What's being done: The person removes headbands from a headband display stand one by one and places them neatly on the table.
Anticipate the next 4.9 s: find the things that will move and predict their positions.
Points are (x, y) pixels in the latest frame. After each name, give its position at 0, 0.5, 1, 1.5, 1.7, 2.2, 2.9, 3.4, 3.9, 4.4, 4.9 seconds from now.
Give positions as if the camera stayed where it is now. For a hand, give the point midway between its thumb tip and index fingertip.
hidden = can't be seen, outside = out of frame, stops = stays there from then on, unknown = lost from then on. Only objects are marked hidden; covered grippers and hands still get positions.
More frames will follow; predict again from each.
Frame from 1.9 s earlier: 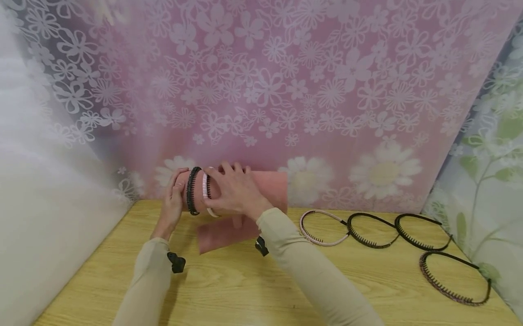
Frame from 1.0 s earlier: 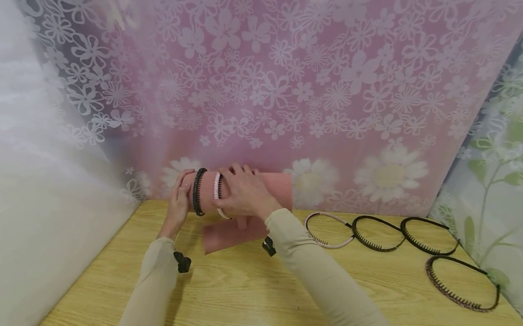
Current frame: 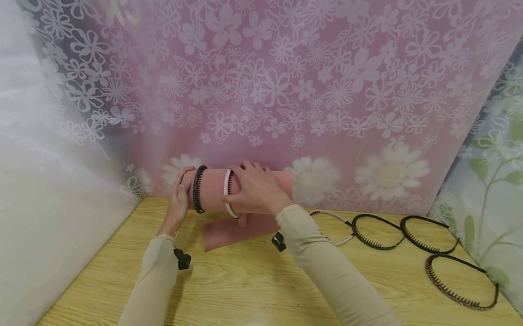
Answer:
light pink toothed headband: (227, 187) (232, 188) (237, 188) (241, 189) (244, 189) (252, 189) (261, 190) (264, 190) (269, 190) (275, 189) (280, 190)
right hand: (231, 182) (236, 182) (241, 183) (246, 185) (248, 185) (256, 186) (265, 186) (268, 187) (273, 187) (279, 187) (284, 186)

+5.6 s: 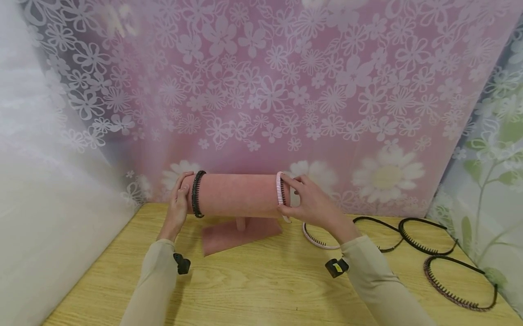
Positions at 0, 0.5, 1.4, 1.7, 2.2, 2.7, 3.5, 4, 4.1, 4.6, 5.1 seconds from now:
light pink toothed headband: (280, 192) (281, 191) (286, 189) (294, 189) (311, 195) (320, 210) (340, 227) (350, 246) (352, 250) (362, 266) (374, 278)
right hand: (285, 191) (287, 194) (296, 196) (304, 197) (321, 207) (335, 222) (355, 245) (365, 264) (367, 268) (377, 284) (387, 298)

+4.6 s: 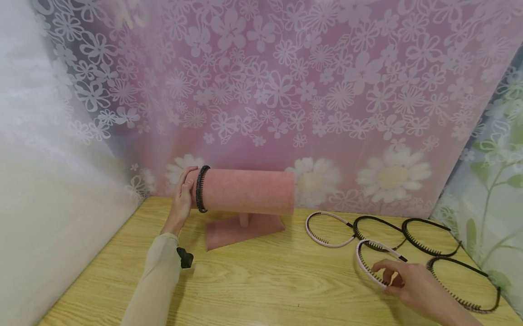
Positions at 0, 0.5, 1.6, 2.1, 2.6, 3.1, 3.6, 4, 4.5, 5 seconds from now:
light pink toothed headband: (377, 263) (387, 274) (393, 270) stops
right hand: (381, 282) (390, 296) (395, 282) (381, 254) (360, 234) (338, 219) (319, 206) (305, 199) (282, 193) (263, 190)

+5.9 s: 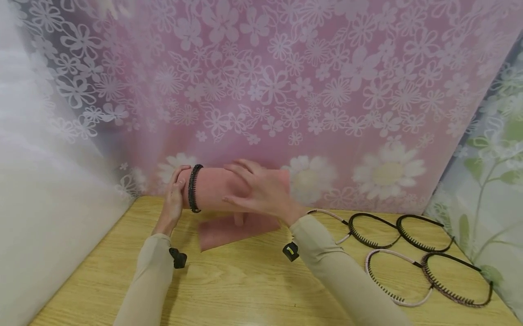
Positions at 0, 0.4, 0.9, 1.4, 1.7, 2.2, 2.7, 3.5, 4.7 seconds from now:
right hand: (231, 183) (218, 182) (210, 183) (202, 186) (199, 186) (199, 185) (198, 184) (198, 187) (208, 180)

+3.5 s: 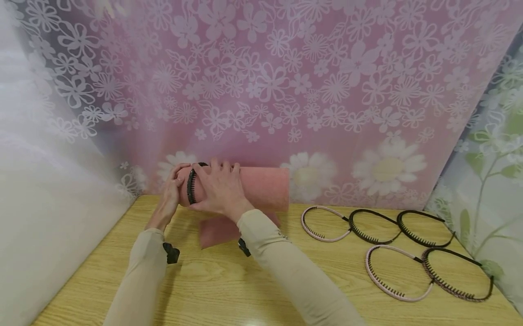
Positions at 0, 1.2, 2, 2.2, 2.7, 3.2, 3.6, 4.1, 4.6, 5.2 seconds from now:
black toothed headband: (191, 186) (201, 185) (204, 186) (207, 186) (214, 186) (220, 187) (224, 187) (226, 186) (234, 187) (242, 188)
right hand: (198, 185) (208, 178) (210, 180) (213, 181) (220, 181) (224, 182) (228, 182) (230, 181) (238, 182) (246, 184)

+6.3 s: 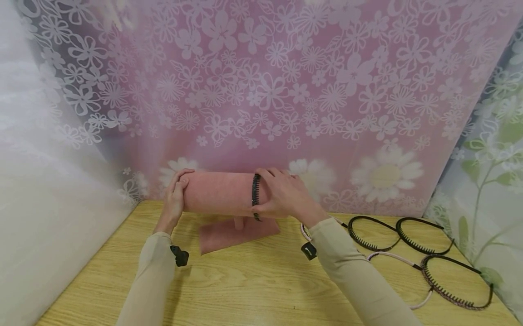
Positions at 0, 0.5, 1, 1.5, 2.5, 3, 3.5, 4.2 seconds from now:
black toothed headband: (256, 194) (262, 193) (267, 194) (272, 194) (283, 195) (285, 192) (285, 191) (289, 188)
right hand: (260, 190) (265, 191) (271, 191) (275, 191) (284, 191) (288, 192) (291, 198) (295, 198)

